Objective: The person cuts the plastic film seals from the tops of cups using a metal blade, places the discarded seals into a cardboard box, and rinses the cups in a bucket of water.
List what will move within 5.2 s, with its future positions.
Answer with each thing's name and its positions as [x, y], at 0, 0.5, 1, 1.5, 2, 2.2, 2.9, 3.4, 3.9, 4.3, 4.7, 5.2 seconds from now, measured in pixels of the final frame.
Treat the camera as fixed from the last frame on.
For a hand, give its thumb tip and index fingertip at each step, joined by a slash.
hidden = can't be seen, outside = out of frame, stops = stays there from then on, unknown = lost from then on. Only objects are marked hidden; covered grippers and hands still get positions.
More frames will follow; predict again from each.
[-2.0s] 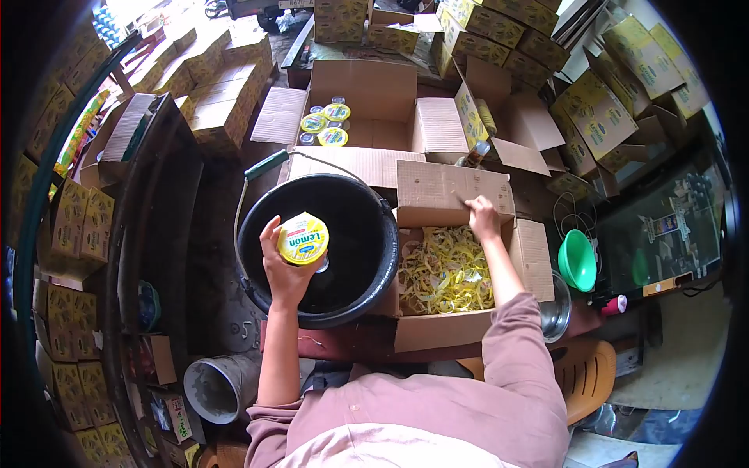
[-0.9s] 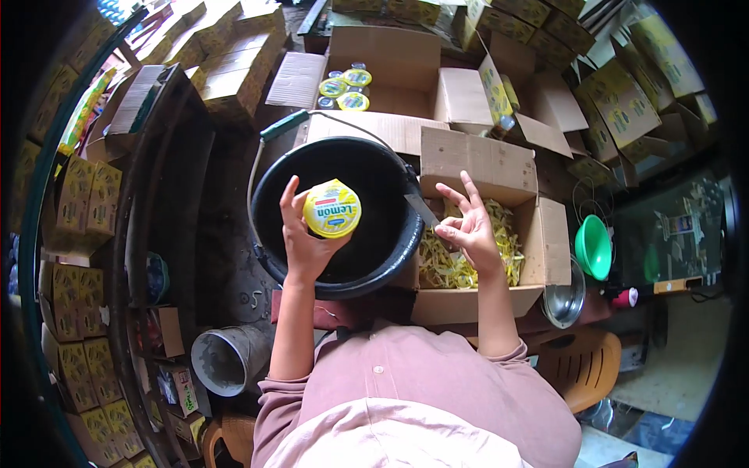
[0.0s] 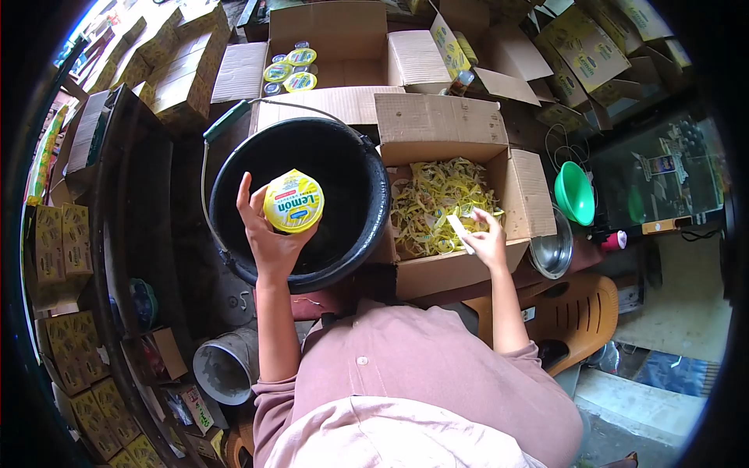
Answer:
flat metal blade: [461, 234] [403, 205] [395, 186] [432, 199] [518, 244] [503, 250] [493, 206] [450, 169] [301, 197] [296, 201] [305, 203] [375, 168]
right hand: [465, 236]/[474, 209] [400, 218]/[402, 197] [394, 190]/[398, 183] [435, 199]/[441, 186] [523, 250]/[536, 227] [511, 256]/[522, 224] [513, 217]/[522, 162] [462, 182]/[472, 146] [345, 209]/[314, 195] [333, 213]/[311, 199] [335, 217]/[312, 202] [411, 179]/[390, 162]

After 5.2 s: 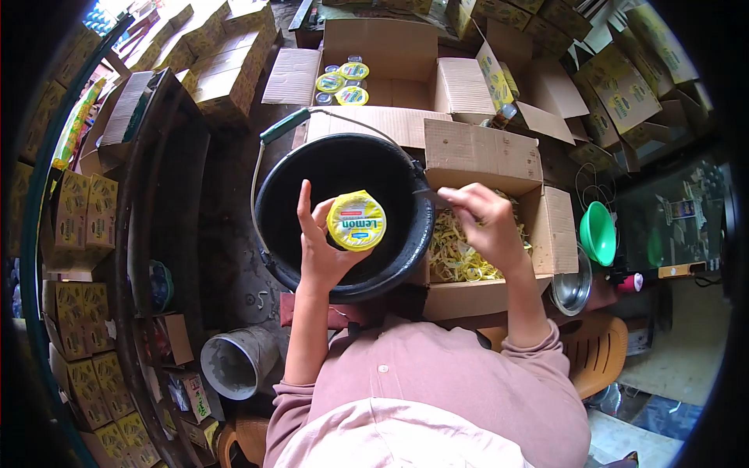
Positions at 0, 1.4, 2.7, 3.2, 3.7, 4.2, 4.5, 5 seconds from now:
plastic cup with yellow Lemon seal: [356, 221] [360, 224] [331, 213] [338, 214] [338, 216] [343, 217] [350, 222] [332, 220]
flat metal blade: [431, 195] [457, 213] [455, 239] [452, 237] [454, 215] [462, 212] [409, 194] [351, 206]
left hand: [376, 241]/[308, 180] [378, 243]/[313, 179] [358, 228]/[275, 187] [364, 231]/[281, 186] [364, 231]/[281, 184] [368, 235]/[288, 183] [372, 238]/[292, 184] [363, 230]/[281, 193]
right hand: [462, 210]/[445, 192] [457, 226]/[445, 200] [451, 232]/[445, 202] [450, 234]/[445, 199] [454, 221]/[449, 182] [460, 218]/[464, 177] [426, 210]/[424, 173] [370, 218]/[356, 188]

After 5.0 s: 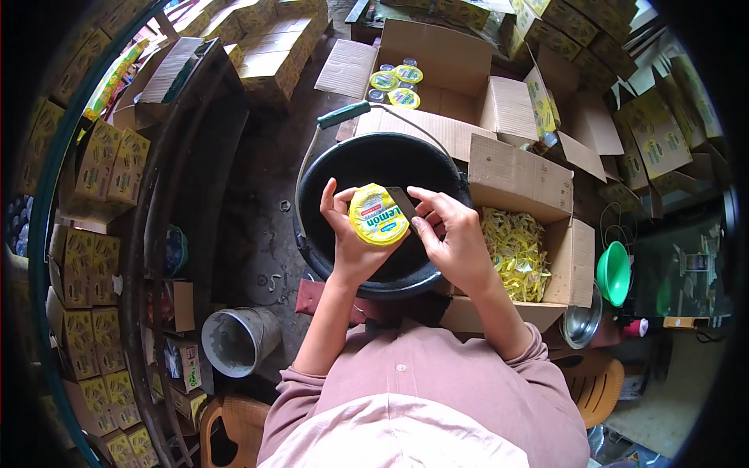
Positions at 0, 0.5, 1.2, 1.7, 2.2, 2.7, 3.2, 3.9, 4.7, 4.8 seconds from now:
plastic cup with yellow Lemon seal: [379, 215] [379, 213] [380, 215] [384, 215] [385, 216] [385, 217] [385, 214] [398, 215] [343, 214] [343, 214]
flat metal blade: [404, 205] [397, 202] [382, 206] [387, 210] [388, 208] [388, 212] [397, 224] [467, 246] [487, 259] [487, 259]
right hand: [420, 220]/[412, 188] [418, 220]/[410, 189] [402, 233]/[395, 215] [407, 238]/[400, 221] [407, 237]/[399, 217] [407, 234]/[398, 219] [421, 249]/[411, 233] [482, 263]/[477, 244] [496, 275]/[495, 257] [496, 275]/[496, 257]

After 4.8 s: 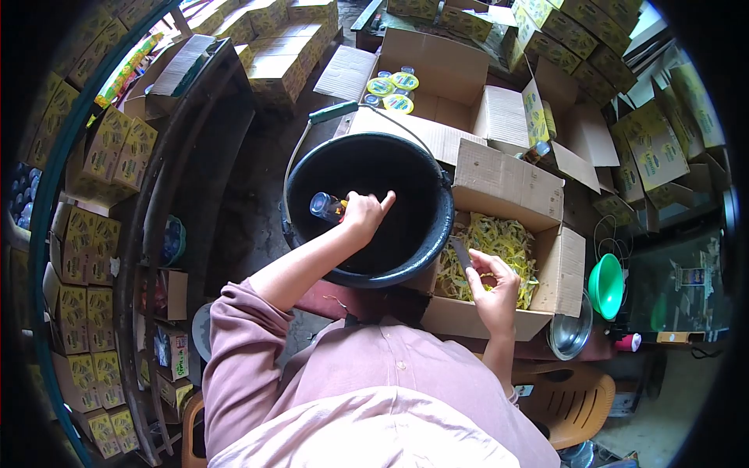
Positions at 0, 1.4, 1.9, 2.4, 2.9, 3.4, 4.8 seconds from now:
plastic cup with yellow Lemon seal: [330, 208] [366, 244] [370, 250] [372, 226] [380, 228] [379, 253] [547, 276]
flat metal blade: [462, 254] [548, 317] [568, 312] [566, 298] [564, 294] [562, 288] [567, 276]
left hand: [367, 218]/[389, 191] [370, 264]/[351, 250] [383, 257]/[357, 240] [380, 243]/[355, 225] [389, 255]/[356, 244] [395, 258]/[361, 251] [543, 295]/[547, 256]
right hand: [472, 270]/[471, 252] [549, 325]/[555, 308] [569, 317]/[575, 301] [567, 306]/[573, 290] [566, 301]/[571, 286] [563, 296]/[568, 281] [579, 284]/[579, 279]

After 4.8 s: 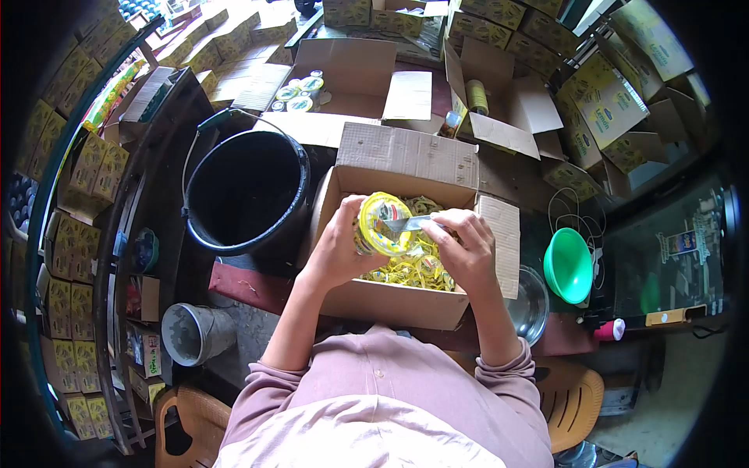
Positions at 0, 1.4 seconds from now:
left hand: [385, 251]/[373, 202] [398, 255]/[384, 214]
right hand: [437, 234]/[427, 225] [441, 228]/[439, 203]

